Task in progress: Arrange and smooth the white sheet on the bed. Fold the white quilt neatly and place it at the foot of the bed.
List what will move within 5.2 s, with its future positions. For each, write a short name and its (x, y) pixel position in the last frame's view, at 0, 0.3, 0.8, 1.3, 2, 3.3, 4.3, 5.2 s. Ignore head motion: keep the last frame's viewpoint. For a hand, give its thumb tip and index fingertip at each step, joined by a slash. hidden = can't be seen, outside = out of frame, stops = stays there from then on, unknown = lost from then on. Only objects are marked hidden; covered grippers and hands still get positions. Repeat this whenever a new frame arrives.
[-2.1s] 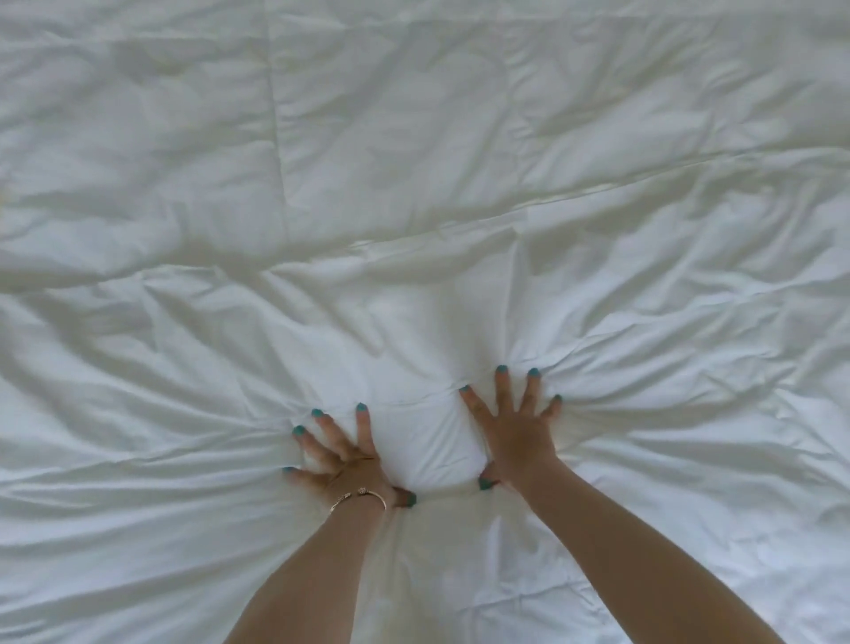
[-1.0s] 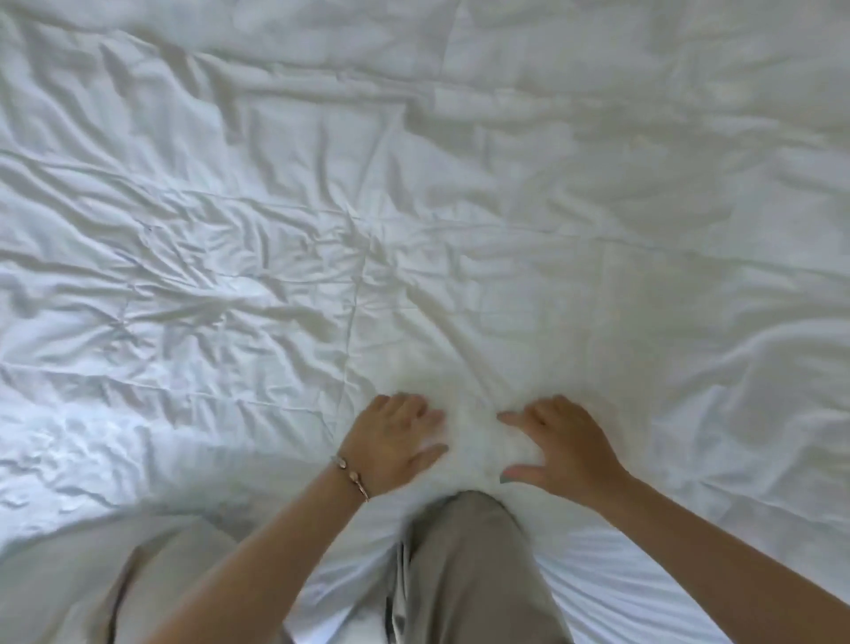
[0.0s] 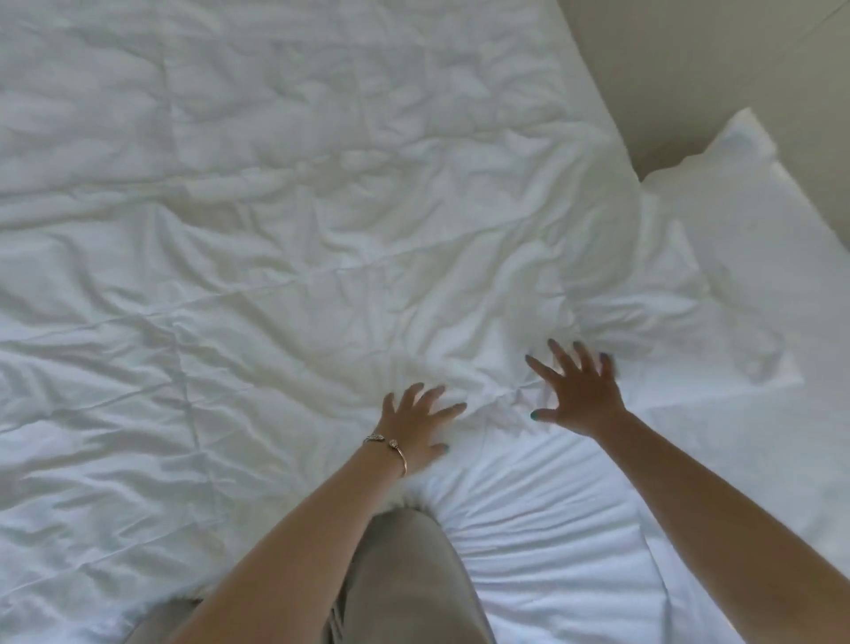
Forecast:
white quilt: (319, 252) (356, 264) (380, 241) (349, 241) (286, 239) (111, 257) stops
left hand: (447, 446)/(462, 402) (498, 390)/(480, 374) (530, 372)/(537, 328) (512, 385)/(527, 333) (330, 464)/(322, 415) outside/(54, 609) outside outside
right hand: (532, 413)/(532, 356) (581, 371)/(579, 346) (670, 306)/(701, 257) (611, 342)/(604, 311) (426, 400)/(434, 358) (121, 639)/(179, 563) outside outside

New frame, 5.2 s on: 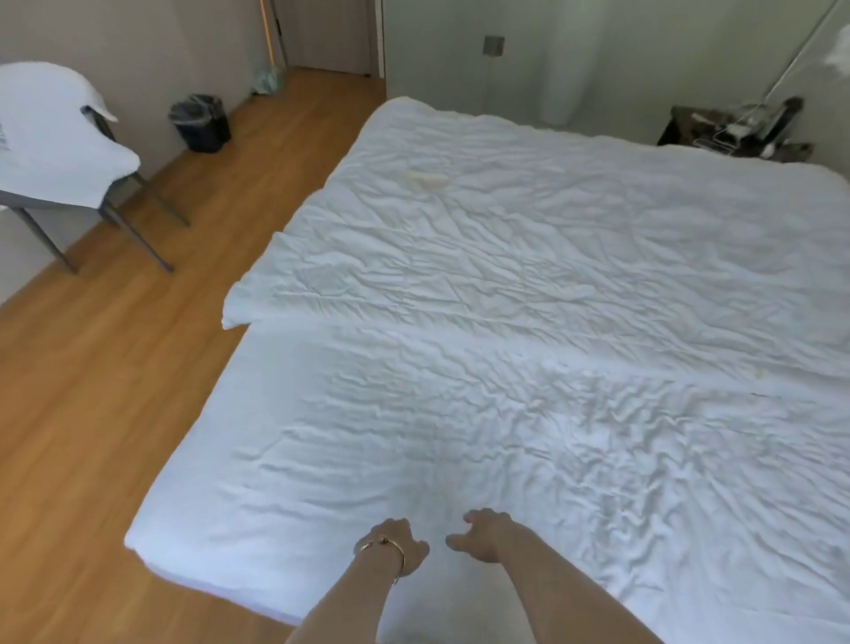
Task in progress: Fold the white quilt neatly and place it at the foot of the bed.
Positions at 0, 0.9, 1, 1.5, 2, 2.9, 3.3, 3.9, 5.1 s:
left hand: (421, 539)/(404, 535) (141, 490)/(142, 490) (71, 493)/(73, 500) outside outside (154, 153)/(155, 166) (199, 114)/(197, 124) (275, 73)/(272, 83) (434, 76)/(441, 86)
right hand: (445, 535)/(468, 514) (176, 492)/(218, 479) (114, 487)/(163, 472) outside/(21, 428) (28, 315)/(62, 319) (169, 150)/(192, 163) (217, 124)/(234, 137) (290, 85)/(295, 95) (436, 79)/(440, 93)

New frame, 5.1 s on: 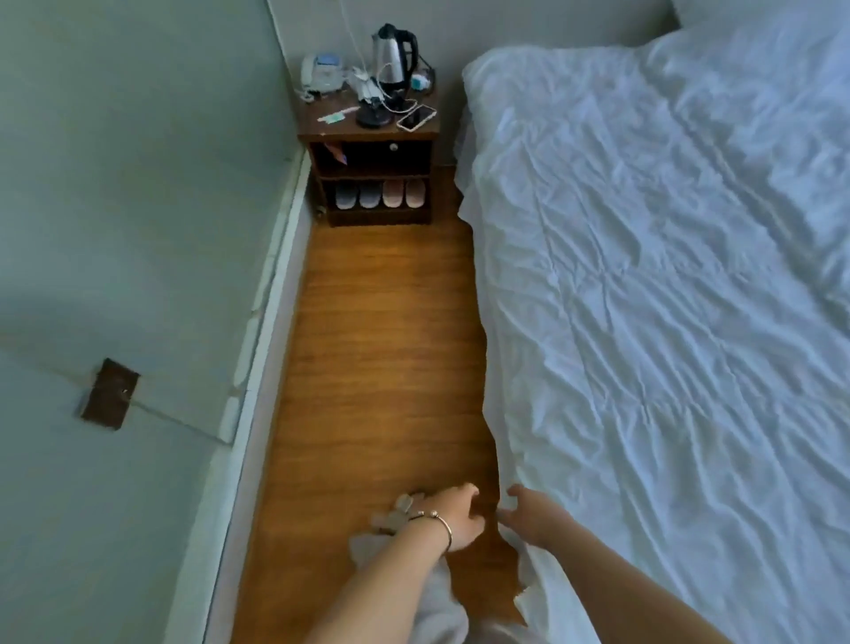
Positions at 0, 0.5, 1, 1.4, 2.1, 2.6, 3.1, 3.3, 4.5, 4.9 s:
white quilt: (691, 319) (691, 319) (669, 356) (776, 341) outside outside outside outside outside outside
left hand: (485, 516)/(477, 490) (528, 500)/(551, 497) (518, 539)/(560, 537) (612, 514)/(639, 532) (767, 539)/(749, 533) (827, 542)/(798, 522) outside outside outside outside
right hand: (495, 506)/(509, 487) (526, 508)/(547, 516) (559, 597)/(588, 565) (665, 614)/(680, 597) outside outside outside outside outside outside

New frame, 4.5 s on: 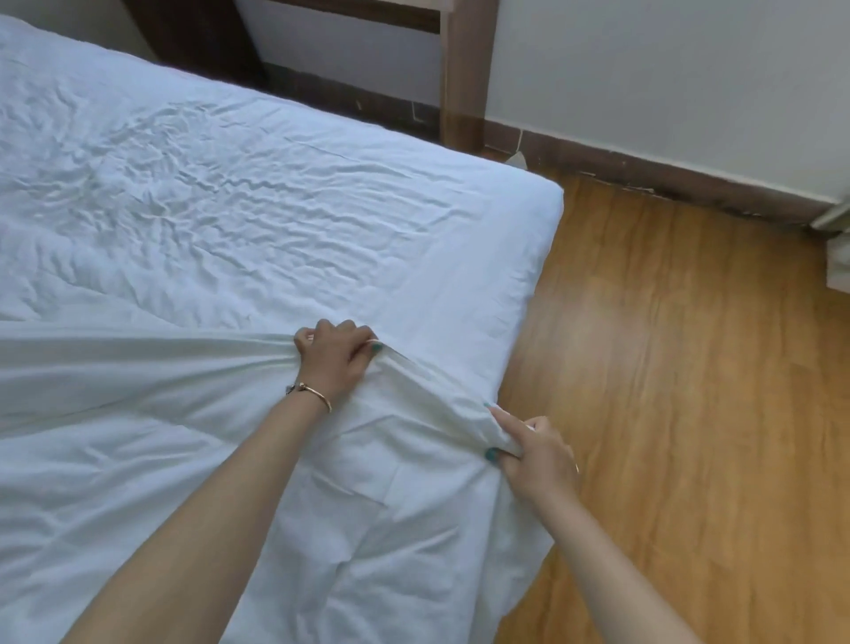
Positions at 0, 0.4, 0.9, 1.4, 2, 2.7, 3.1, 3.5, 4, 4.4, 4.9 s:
white quilt: (226, 465) (195, 504) (143, 601) (170, 577) (188, 578) (183, 565) (188, 572) (141, 585) outside stops
left hand: (375, 338)/(371, 348) (403, 392)/(405, 372) outside outside outside outside outside outside outside unknown
right hand: (496, 444)/(489, 402) (477, 465)/(467, 415) (493, 551)/(480, 490) (491, 471)/(488, 432) (499, 501)/(480, 428) (499, 529)/(478, 431) (491, 516)/(477, 429) (518, 515)/(494, 440) outside outside unknown

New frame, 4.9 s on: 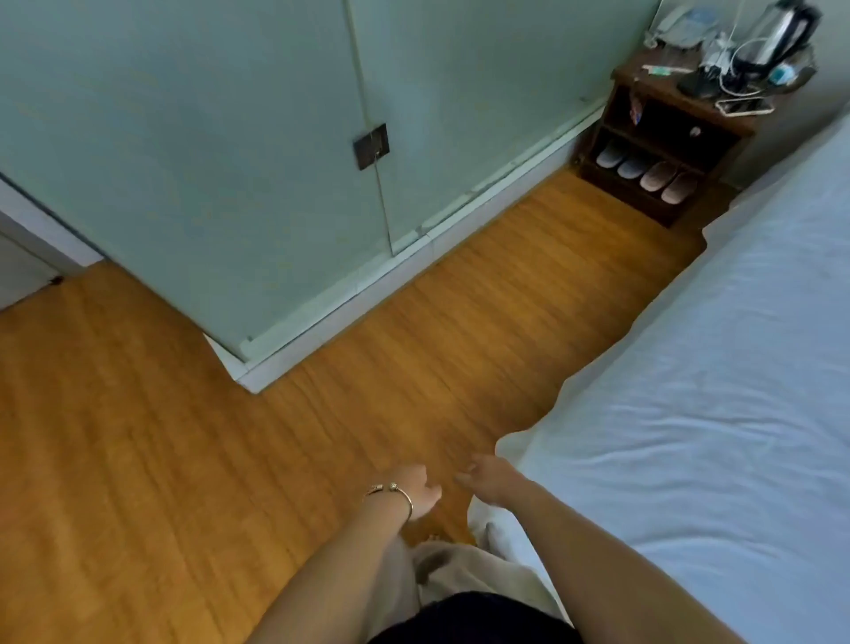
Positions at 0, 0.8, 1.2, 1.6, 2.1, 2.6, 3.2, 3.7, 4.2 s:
left hand: (434, 486)/(421, 491) (527, 238)/(515, 246) (631, 195)/(627, 201) (775, 152)/(765, 162) outside outside outside outside outside
right hand: (456, 474)/(465, 477) (537, 250)/(549, 270) (650, 212)/(658, 232) (780, 173)/(782, 200) outside outside outside outside outside

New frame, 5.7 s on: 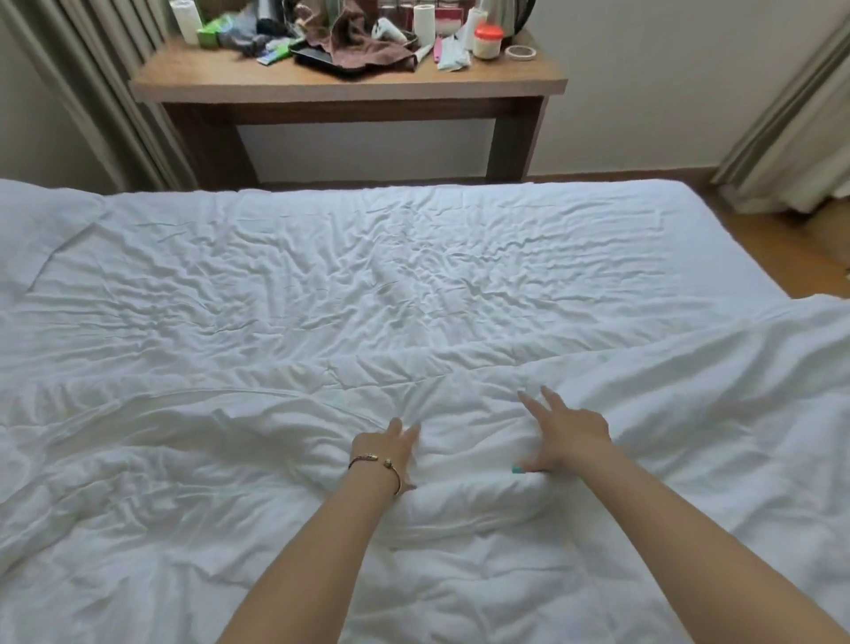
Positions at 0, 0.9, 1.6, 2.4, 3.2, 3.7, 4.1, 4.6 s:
white quilt: (452, 491) (483, 441) (476, 459) (612, 431) (611, 422) (551, 433) (411, 478) (113, 538)
left hand: (417, 481)/(415, 422) (464, 455)/(437, 369) (464, 455)/(436, 382) (582, 429)/(606, 355) (622, 408)/(591, 344) (559, 458)/(550, 403) (435, 539)/(426, 506) (74, 571)/(62, 517)
right hand: (513, 465)/(520, 391) (513, 432)/(508, 360) (508, 427)/(515, 370) (626, 427)/(640, 349) (621, 391)/(640, 340) (625, 381)/(646, 324) (446, 491)/(466, 454) (155, 490)/(154, 427)

